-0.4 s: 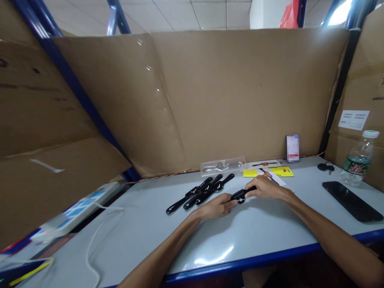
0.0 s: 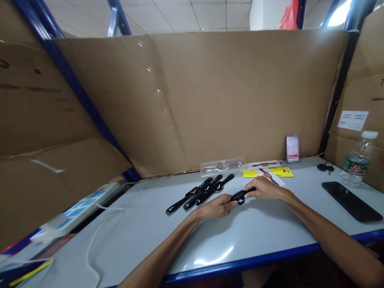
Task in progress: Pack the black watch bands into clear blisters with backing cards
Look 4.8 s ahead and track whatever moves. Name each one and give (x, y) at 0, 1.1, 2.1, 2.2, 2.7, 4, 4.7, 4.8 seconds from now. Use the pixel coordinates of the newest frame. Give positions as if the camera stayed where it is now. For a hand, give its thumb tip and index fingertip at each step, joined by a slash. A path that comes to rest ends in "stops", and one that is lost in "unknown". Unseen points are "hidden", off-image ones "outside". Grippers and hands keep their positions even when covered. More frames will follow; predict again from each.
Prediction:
black band-shaped tool: (239, 196) (242, 204) (240, 195) (238, 193) (235, 190) (234, 184) (231, 191) (231, 191)
left hand: (241, 203)/(230, 209) (242, 209)/(229, 213) (240, 202)/(229, 208) (240, 199)/(230, 205) (240, 194)/(231, 203) (235, 188)/(230, 195) (223, 186)/(218, 189) (220, 181)/(216, 183)
right hand: (246, 196)/(250, 200) (240, 203)/(239, 203) (246, 174)/(247, 179) (245, 185)/(246, 189) (239, 195)/(241, 191) (246, 172)/(249, 175) (266, 174)/(269, 173) (266, 174)/(268, 173)

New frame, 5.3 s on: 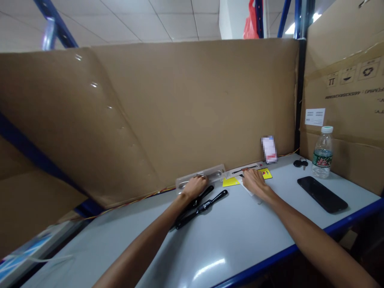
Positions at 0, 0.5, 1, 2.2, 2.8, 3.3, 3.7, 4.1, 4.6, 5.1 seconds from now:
black band-shaped tool: (206, 206) (206, 206) (206, 206) (213, 208) (210, 183) (206, 202) (188, 196) (167, 198) stops
clear plastic blister: (201, 177) (203, 177) (203, 175) (186, 188) (206, 195) (209, 208) (191, 199) (172, 201) stops
printed backing card: (247, 185) (247, 185) (247, 185) (247, 185) (247, 185) (247, 185) (248, 184) (240, 197) (205, 220) (206, 227)
left hand: (206, 184)/(207, 184) (199, 182)/(202, 181) (201, 188)/(208, 184) (172, 183)/(184, 177) (194, 187)/(203, 184) (200, 189)/(209, 188) (179, 188)/(187, 181) (149, 196)/(163, 187) stops
right hand: (246, 177)/(246, 178) (243, 179)/(243, 181) (223, 182)/(223, 182) (226, 207)/(226, 209) (221, 190)/(220, 189) (205, 212)/(213, 208) (246, 189)/(250, 182) (240, 195)/(241, 189) (225, 225)/(217, 209) (223, 235)/(220, 219)

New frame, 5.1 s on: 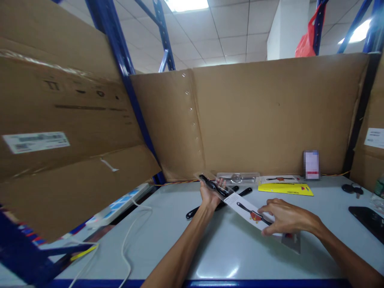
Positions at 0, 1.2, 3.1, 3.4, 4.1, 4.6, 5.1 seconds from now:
black band-shaped tool: (213, 186) (222, 181) hidden hidden hidden hidden hidden
clear plastic blister: (214, 188) (223, 186) hidden hidden hidden hidden hidden
printed backing card: (260, 220) (245, 215) (180, 202) (194, 201) (184, 205) stops
left hand: (201, 181)/(212, 178) (217, 182)/(228, 182) (186, 187)/(181, 194) (198, 188)/(193, 188) (238, 199)/(235, 191) (245, 206)/(247, 197) (250, 202)/(252, 194)
right hand: (264, 235)/(259, 220) (243, 219)/(245, 210) (269, 184)/(268, 186) (273, 184)/(272, 186) (269, 185)/(269, 186) (254, 175)/(250, 175) (258, 176)/(258, 177)

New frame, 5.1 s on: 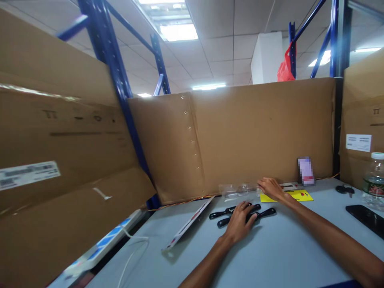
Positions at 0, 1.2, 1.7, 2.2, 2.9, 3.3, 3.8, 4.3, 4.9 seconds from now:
black band-shaped tool: (257, 216) (266, 219) (248, 197) (243, 205) (219, 201) stops
clear plastic blister: (240, 191) (213, 195) (239, 204) (240, 210) (219, 204) stops
printed backing card with yellow side: (289, 196) (289, 196) (289, 196) (289, 196) (289, 196) (285, 196) (286, 203) (286, 205) (288, 210)
left hand: (256, 214)/(256, 206) (206, 191)/(216, 184) (232, 193)/(240, 191) (229, 196)/(240, 193) (203, 197)/(217, 188) (205, 197)/(218, 190) stops
right hand: (259, 186)/(259, 187) (275, 216)/(276, 219) (255, 209)/(249, 201) (252, 197)/(251, 204) (255, 216)/(256, 214) (286, 199)/(284, 195) (282, 212)/(280, 199) (282, 214)/(280, 199) (284, 214)/(282, 204)

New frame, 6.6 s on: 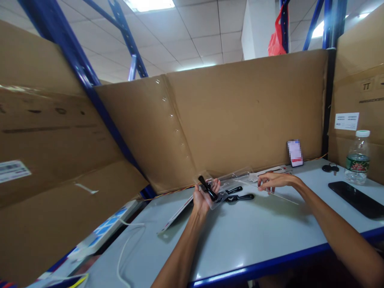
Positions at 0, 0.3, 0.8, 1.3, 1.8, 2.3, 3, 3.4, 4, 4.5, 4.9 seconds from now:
black band-shaped tool: (208, 188) (207, 189) (208, 188) (207, 186) (197, 187) (195, 187) (195, 187) (195, 185) (206, 179) hidden hidden
clear plastic blister: (209, 190) (208, 190) (209, 190) (209, 188) (197, 188) (196, 189) (196, 189) (197, 186) (206, 178) hidden hidden
printed backing card with yellow side: (274, 194) (255, 203) (256, 216) (245, 215) (231, 207) (229, 206) (225, 204) (224, 203) (225, 199) (226, 192) (220, 189)
left hand: (197, 184)/(208, 178) (195, 184)/(205, 181) (195, 183)/(205, 180) (199, 183)/(208, 182) (187, 186)/(199, 180) (186, 187)/(198, 179) (187, 187)/(200, 179) (190, 186)/(203, 177) (204, 183)/(217, 178) (216, 182)/(228, 180) (216, 180)/(224, 179)
right hand: (260, 190)/(258, 189) (251, 209)/(242, 200) (248, 226)/(236, 205) (237, 218)/(234, 199) (241, 216)/(232, 198) (261, 229)/(249, 222) (252, 222)/(245, 215) (249, 223)/(245, 216) (241, 225)/(239, 217) (235, 214)/(239, 211) (237, 207)/(246, 208)

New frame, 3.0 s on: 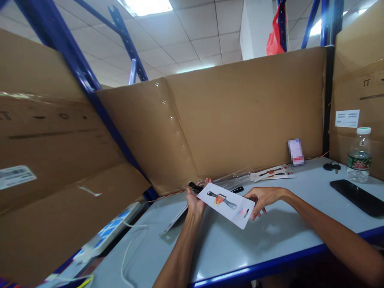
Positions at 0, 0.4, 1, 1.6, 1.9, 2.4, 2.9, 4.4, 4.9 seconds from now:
black band-shaped tool: (196, 188) (197, 186) (207, 180) hidden hidden hidden hidden hidden hidden
clear plastic blister: (197, 190) (199, 187) (207, 179) hidden hidden hidden hidden hidden hidden
printed backing card with yellow side: (226, 204) (225, 203) (226, 200) (226, 192) (221, 190) (192, 187) (199, 187) (193, 189) hidden
left hand: (188, 189)/(201, 180) (191, 187)/(204, 178) (205, 184)/(218, 178) (217, 183)/(229, 180) (217, 181)/(225, 180) (186, 184)/(192, 179) (187, 185)/(198, 181) (189, 186)/(199, 178) unknown
right hand: (253, 223)/(246, 216) (250, 223)/(246, 217) (242, 225)/(240, 217) (236, 214)/(240, 211) (238, 207)/(247, 208) (246, 190)/(251, 194) (257, 179)/(258, 182) (251, 188)/(251, 182) (252, 188)/(251, 183)

